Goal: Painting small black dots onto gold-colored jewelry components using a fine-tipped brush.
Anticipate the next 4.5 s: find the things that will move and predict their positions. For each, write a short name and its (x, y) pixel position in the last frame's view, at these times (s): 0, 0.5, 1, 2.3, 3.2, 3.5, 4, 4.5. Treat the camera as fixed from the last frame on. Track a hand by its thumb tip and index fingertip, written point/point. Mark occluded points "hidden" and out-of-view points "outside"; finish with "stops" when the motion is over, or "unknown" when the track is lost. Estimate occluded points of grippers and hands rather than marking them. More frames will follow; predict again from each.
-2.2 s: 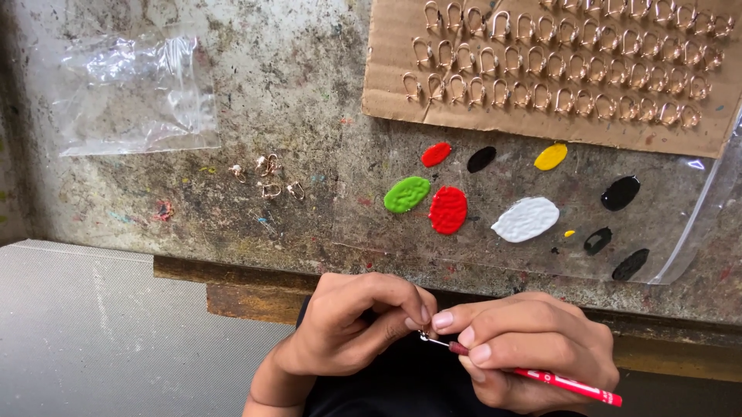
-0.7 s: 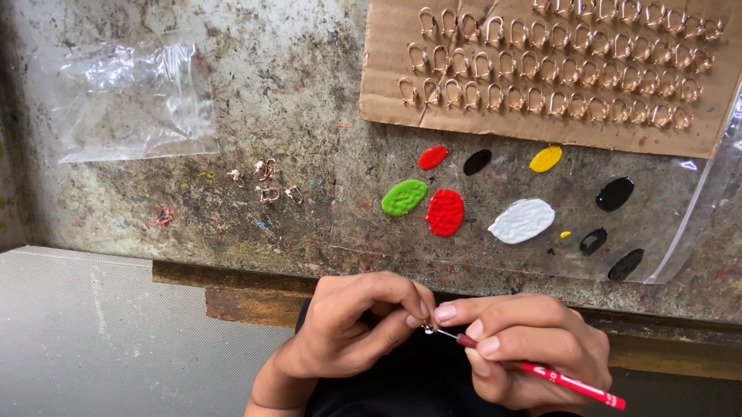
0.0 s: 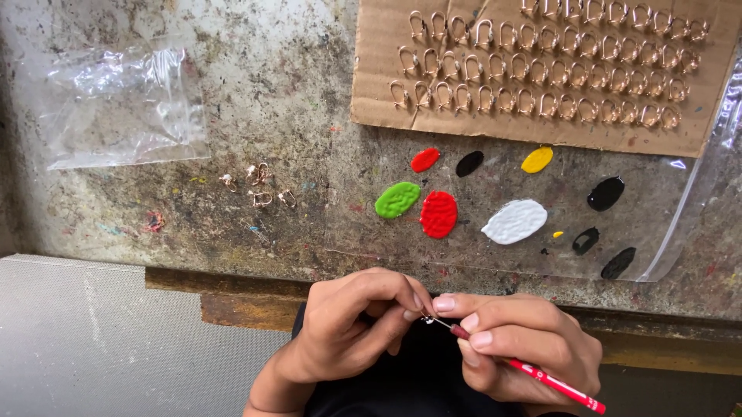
red fine-tipped brush: (519, 365) (520, 365) (519, 366) (548, 378) (526, 380) (524, 377) stops
left hand: (411, 305)/(412, 305) (411, 304)/(412, 306) (411, 304)/(412, 306) (417, 312)/(408, 312) (426, 323)/(421, 321) stops
right hand: (463, 340)/(478, 341) (463, 338)/(478, 343) (463, 340)/(478, 342) (495, 355)/(515, 359) (477, 352)/(494, 355) stops

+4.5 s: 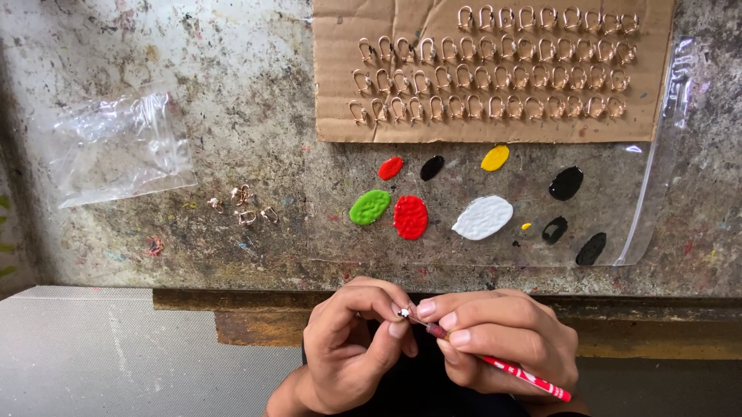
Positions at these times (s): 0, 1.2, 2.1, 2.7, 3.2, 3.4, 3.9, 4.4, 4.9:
red fine-tipped brush: (489, 360) (525, 364) (510, 379) (508, 387) (503, 391) (504, 389) outside (664, 394) (667, 391)
small gold jewelry clip: (403, 313) (418, 331) (423, 354) (429, 366) (427, 369) (428, 369) (431, 359) (438, 332) (441, 325)
left hand: (402, 319)/(396, 319) (405, 321)/(404, 333) (408, 338)/(415, 342) (413, 350)/(414, 357) (416, 355)/(417, 361) (416, 355)/(417, 361) (413, 340)/(418, 355) (421, 322)/(422, 335) (427, 320)/(423, 327)
right hand: (443, 338)/(459, 341) (488, 347)/(508, 339) (471, 359)/(487, 354) (467, 363)/(481, 362) (462, 366)/(476, 368) (463, 364)/(477, 366) outside (652, 376)/(669, 368) (653, 370)/(663, 362)

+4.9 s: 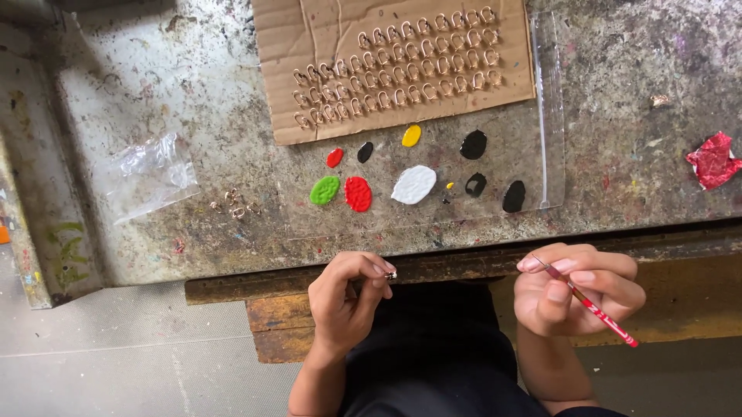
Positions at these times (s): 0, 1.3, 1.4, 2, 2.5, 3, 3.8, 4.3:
small gold jewelry clip: (391, 275) (393, 270) (392, 270) (391, 273) hidden hidden (342, 34) (345, 41)
left hand: (378, 272)/(376, 278) (379, 270)/(379, 274) (378, 269)/(378, 275) (377, 275)/(379, 282) (298, 176)/(328, 174) (304, 46)/(323, 68) (339, 29)/(339, 30) (325, 25)/(327, 41)
right hand: (567, 283)/(583, 280) (569, 286)/(584, 282) (569, 286)/(584, 282) (565, 287)/(581, 280) (565, 287)/(579, 285) (560, 287)/(576, 285) (555, 285)/(570, 283) (555, 282)/(568, 281)

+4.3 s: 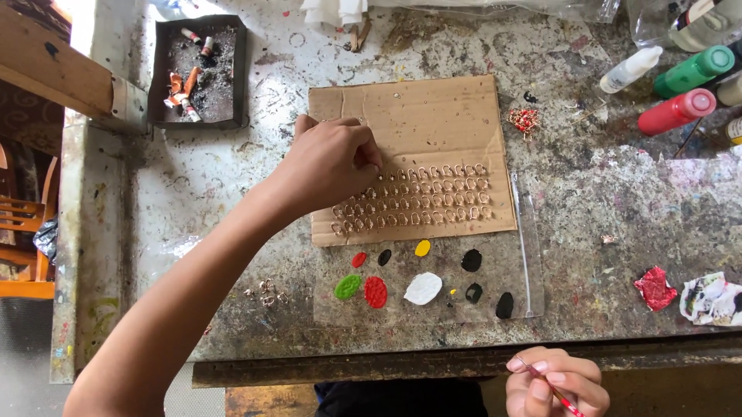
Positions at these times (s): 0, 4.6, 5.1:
left hand: (368, 163)/(366, 172) outside/(292, 405) (330, 393)/(338, 381)

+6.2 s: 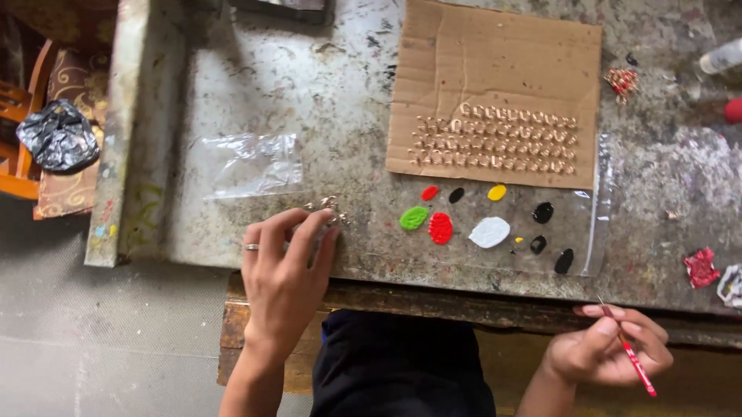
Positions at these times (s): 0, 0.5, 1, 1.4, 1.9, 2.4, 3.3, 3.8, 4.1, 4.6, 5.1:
red fine-tipped brush: (627, 347) (626, 353) (627, 352) (626, 351) (621, 348) (616, 352) (621, 300) (615, 298) (617, 298) (615, 302) (613, 303)
small gold jewelry clip: hidden hidden hidden hidden hidden (410, 323) (377, 318) (370, 320) (375, 321) (375, 330) (370, 329)
left hand: (333, 225)/(329, 212) (336, 230)/(331, 224) (366, 263)/(365, 265) (438, 320)/(453, 321) (433, 311)/(437, 316) (425, 303)/(427, 306) (414, 298)/(411, 298) (410, 299)/(406, 299) (424, 298)/(420, 304) (415, 304)/(419, 304) (411, 299)/(413, 299)
right hand: (617, 324)/(630, 332) (613, 326)/(627, 335) (615, 326)/(629, 333) (615, 327)/(627, 334) (610, 327)/(624, 334) (596, 329)/(614, 342) (606, 284)/(615, 292) (598, 280)/(607, 288) (601, 283)/(609, 289) (598, 288)/(606, 294) (595, 290)/(602, 296)

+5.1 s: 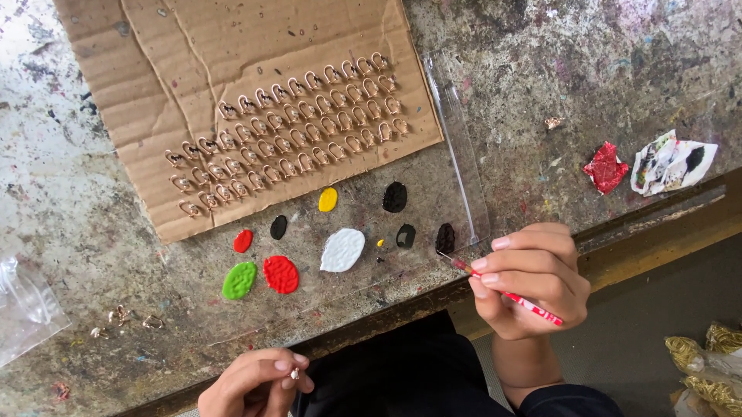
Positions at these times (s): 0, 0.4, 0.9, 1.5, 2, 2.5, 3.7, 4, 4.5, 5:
red fine-tipped brush: (501, 288) (503, 287) (508, 332) (348, 388) (347, 385) (343, 385) stops
small gold jewelry clip: (296, 373) (301, 374) (290, 367) (281, 371) (281, 373) (279, 377) stops
left hand: (290, 366)/(288, 368) (301, 372)/(297, 378) (278, 368)/(281, 372) (267, 371)/(271, 373) (268, 372)/(270, 377) (271, 370)/(265, 379) (268, 374)/(265, 379) stops
right hand: (477, 280)/(489, 280) (478, 277)/(493, 279) (478, 319)/(507, 318) (309, 386)/(323, 383) (308, 383)/(319, 383) (308, 390)/(319, 383) (303, 386)/(313, 385) (306, 390)/(316, 388) stops

